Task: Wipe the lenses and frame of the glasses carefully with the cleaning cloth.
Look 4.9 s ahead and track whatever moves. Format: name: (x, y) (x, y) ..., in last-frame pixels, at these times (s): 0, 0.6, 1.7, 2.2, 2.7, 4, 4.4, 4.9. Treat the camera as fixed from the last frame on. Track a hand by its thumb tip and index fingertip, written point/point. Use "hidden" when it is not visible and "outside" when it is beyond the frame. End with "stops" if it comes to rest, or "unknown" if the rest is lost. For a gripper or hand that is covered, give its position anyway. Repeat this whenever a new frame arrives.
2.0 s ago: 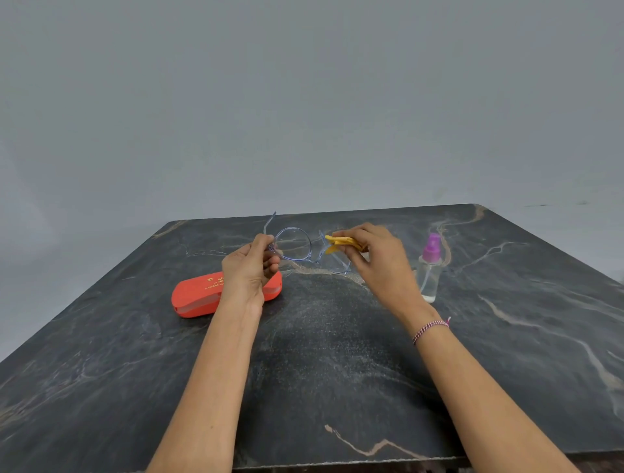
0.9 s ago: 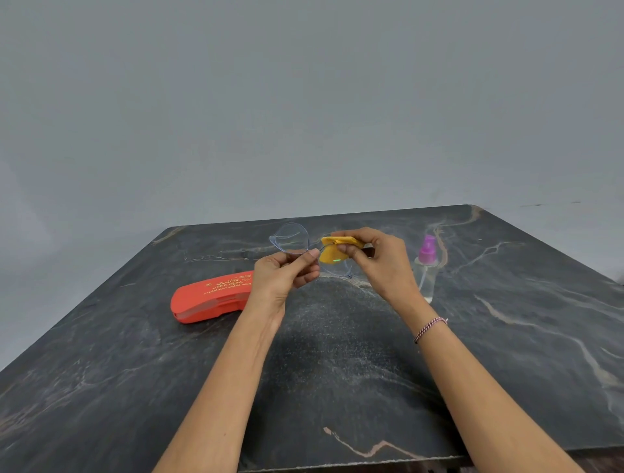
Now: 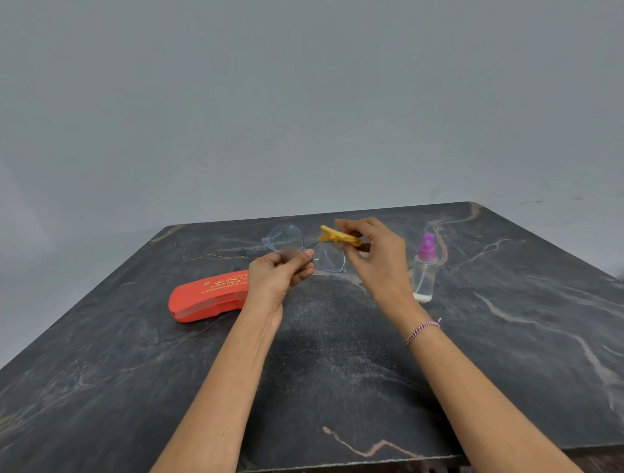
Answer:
blue-framed glasses: (309, 247) (311, 248) (316, 250) (304, 245) (303, 243) (302, 239) (303, 239) (296, 237)
yellow cleaning cloth: (337, 236) (346, 235) (340, 237) (326, 243) (320, 243) (320, 237) (325, 233) (315, 235)
left hand: (312, 254)/(308, 253) (314, 254)/(309, 255) (319, 256)/(315, 255) (305, 249)/(301, 250) (307, 249)/(303, 248) (305, 241)/(304, 240) (303, 243)/(303, 243) (298, 239)/(298, 241)
right hand: (341, 241)/(337, 222) (348, 230)/(354, 227) (342, 246)/(347, 239) (330, 254)/(325, 238) (324, 256)/(319, 243) (330, 256)/(318, 232) (336, 251)/(324, 229) (330, 258)/(317, 228)

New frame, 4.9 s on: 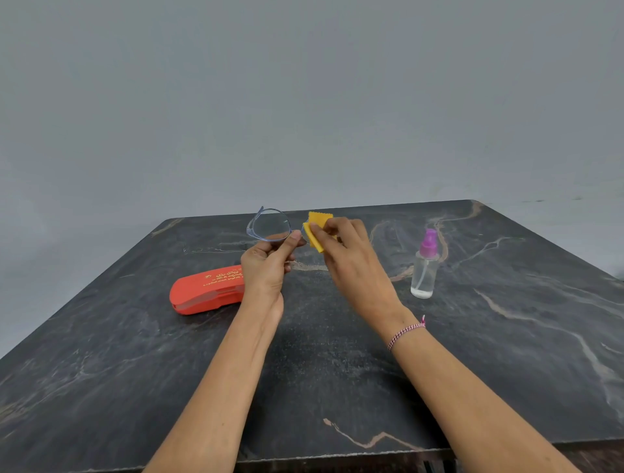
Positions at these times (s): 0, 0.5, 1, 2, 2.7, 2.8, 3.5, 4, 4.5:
blue-framed glasses: (296, 231) (288, 228) (297, 231) (293, 231) (302, 235) (305, 233) (285, 228) stops
yellow cleaning cloth: (316, 229) (306, 237) (322, 226) (324, 229) (315, 233) (318, 229) (325, 235) (328, 234) (352, 232)
left hand: (299, 233)/(298, 235) (291, 232)/(289, 232) (300, 233)/(298, 236) (297, 234)/(296, 236) (308, 238)/(306, 236) (309, 236)/(308, 235) (288, 228)/(287, 234) (289, 229)/(288, 233) (284, 227)/(287, 231)
right hand: (330, 253)/(318, 223) (322, 260)/(306, 231) (333, 250)/(321, 220) (336, 247)/(323, 224) (329, 250)/(312, 226) (333, 247)/(317, 222) (334, 250)/(323, 235) (338, 246)/(328, 229) (352, 233)/(351, 218)

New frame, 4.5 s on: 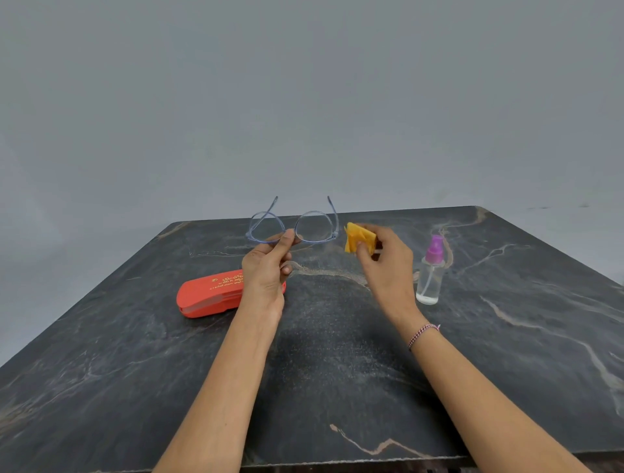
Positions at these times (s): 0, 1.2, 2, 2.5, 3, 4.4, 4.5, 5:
blue-framed glasses: (291, 231) (303, 250) (305, 249) (299, 258) (296, 254) (299, 253) (301, 256) (304, 262)
yellow cleaning cloth: (359, 238) (351, 236) (343, 244) (381, 212) (361, 228) (355, 234) (369, 223) (392, 203)
left hand: (292, 232)/(295, 236) (302, 249)/(304, 242) (304, 245)/(306, 239) (300, 251)/(297, 236) (297, 248)/(296, 236) (300, 248)/(296, 239) (301, 251)/(297, 242) (304, 258)/(308, 248)
right hand: (358, 238)/(357, 224) (364, 233)/(352, 234) (342, 244)/(344, 240) (378, 213)/(386, 204) (361, 226)/(365, 221) (355, 233)/(359, 229) (367, 223)/(370, 216) (389, 204)/(400, 191)

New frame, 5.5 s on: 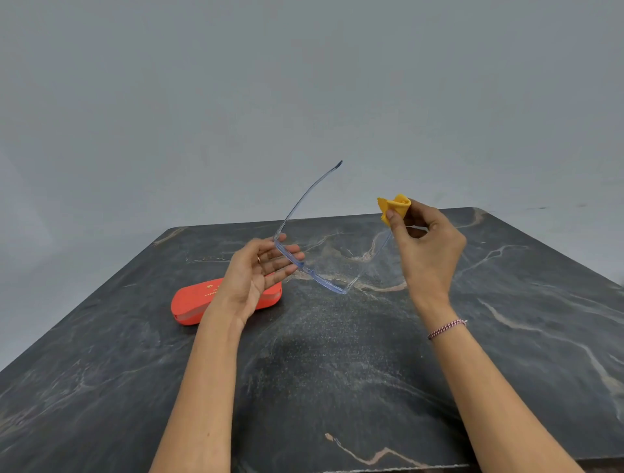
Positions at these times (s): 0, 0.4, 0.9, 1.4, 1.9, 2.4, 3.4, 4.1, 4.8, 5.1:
blue-framed glasses: (306, 268) (320, 280) (320, 279) (318, 275) (318, 272) (310, 268) (303, 250) (309, 254) (295, 249) (290, 248)
yellow cleaning cloth: (394, 208) (401, 205) (400, 207) (397, 208) (404, 197) (383, 171) (294, 218) (337, 187) (329, 199) (289, 226)
left hand: (275, 244)/(290, 237) (296, 263)/(297, 250) (285, 255)/(293, 254) (299, 264)/(296, 251) (297, 264)/(295, 252) (295, 261)/(289, 249) (315, 256)/(289, 242) (321, 261)/(294, 243) (308, 257)/(284, 229) (300, 252)/(279, 223)
right hand: (390, 209)/(400, 197) (395, 206)/(405, 196) (394, 207)/(405, 196) (392, 209)/(403, 198) (398, 204)/(413, 193) (379, 178)/(393, 165) (292, 219)/(296, 216) (334, 192)/(339, 187) (328, 204)/(329, 200) (283, 234)/(285, 229)

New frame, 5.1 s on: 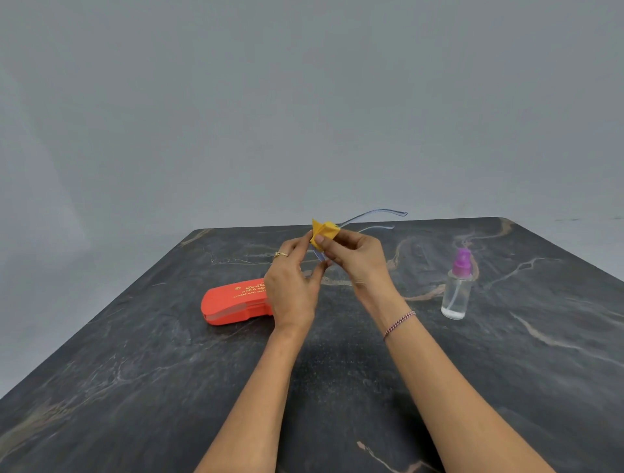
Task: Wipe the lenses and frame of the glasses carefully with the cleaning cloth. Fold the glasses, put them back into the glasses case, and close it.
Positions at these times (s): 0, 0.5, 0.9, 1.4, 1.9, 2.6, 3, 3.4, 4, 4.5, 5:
blue-framed glasses: (321, 254) (320, 253) (324, 253) (318, 250) (317, 250) (313, 270) (334, 276) (368, 298) (383, 313) (410, 321) (445, 345)
yellow cleaning cloth: (324, 232) (331, 229) (367, 206) (397, 196) (329, 314) (311, 344) (321, 342) stops
left hand: (331, 257)/(311, 228) (331, 259)/(312, 233) (335, 261)/(311, 232) (325, 255)/(299, 232) (320, 250)/(295, 235) (305, 262)/(283, 257) (306, 272)/(295, 267) (309, 279)/(309, 274) (326, 295)/(336, 286) (347, 310)/(348, 305) (386, 330)/(385, 327)
right hand: (316, 239)/(318, 235) (325, 232)/(327, 230) (364, 210)/(365, 205) (395, 200)/(396, 193) (326, 314)/(335, 299) (324, 331)/(322, 329) (390, 270)/(387, 265) (407, 275)/(412, 265) (422, 284)/(421, 272) (448, 319)/(439, 311) (484, 338)/(482, 332)

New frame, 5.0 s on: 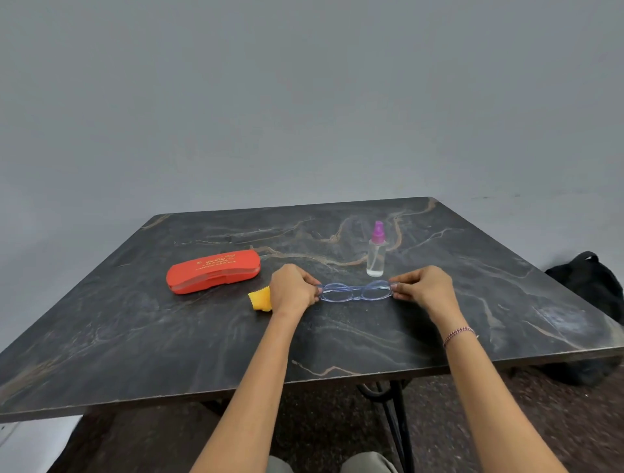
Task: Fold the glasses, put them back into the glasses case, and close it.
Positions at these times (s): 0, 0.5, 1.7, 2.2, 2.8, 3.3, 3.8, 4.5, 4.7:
red glasses case: (215, 271) (215, 271) (214, 269) (225, 275) (234, 266) (233, 266) (230, 263) (233, 258) (229, 255)
left hand: (320, 288)/(319, 286) (305, 287)/(308, 283) (210, 273)/(193, 257) (218, 290)/(202, 261) (227, 291)/(181, 245) (226, 289)/(182, 247) (214, 272)/(183, 246) (212, 256)/(200, 247) (234, 261)/(232, 260)
right hand: (391, 288)/(390, 284) (399, 284)/(395, 281) (229, 274)/(231, 249) (242, 278)/(244, 254) (247, 230)/(257, 237) (261, 233)/(254, 221) (263, 258)/(252, 261) (266, 249)/(254, 247) (268, 256)/(261, 256)

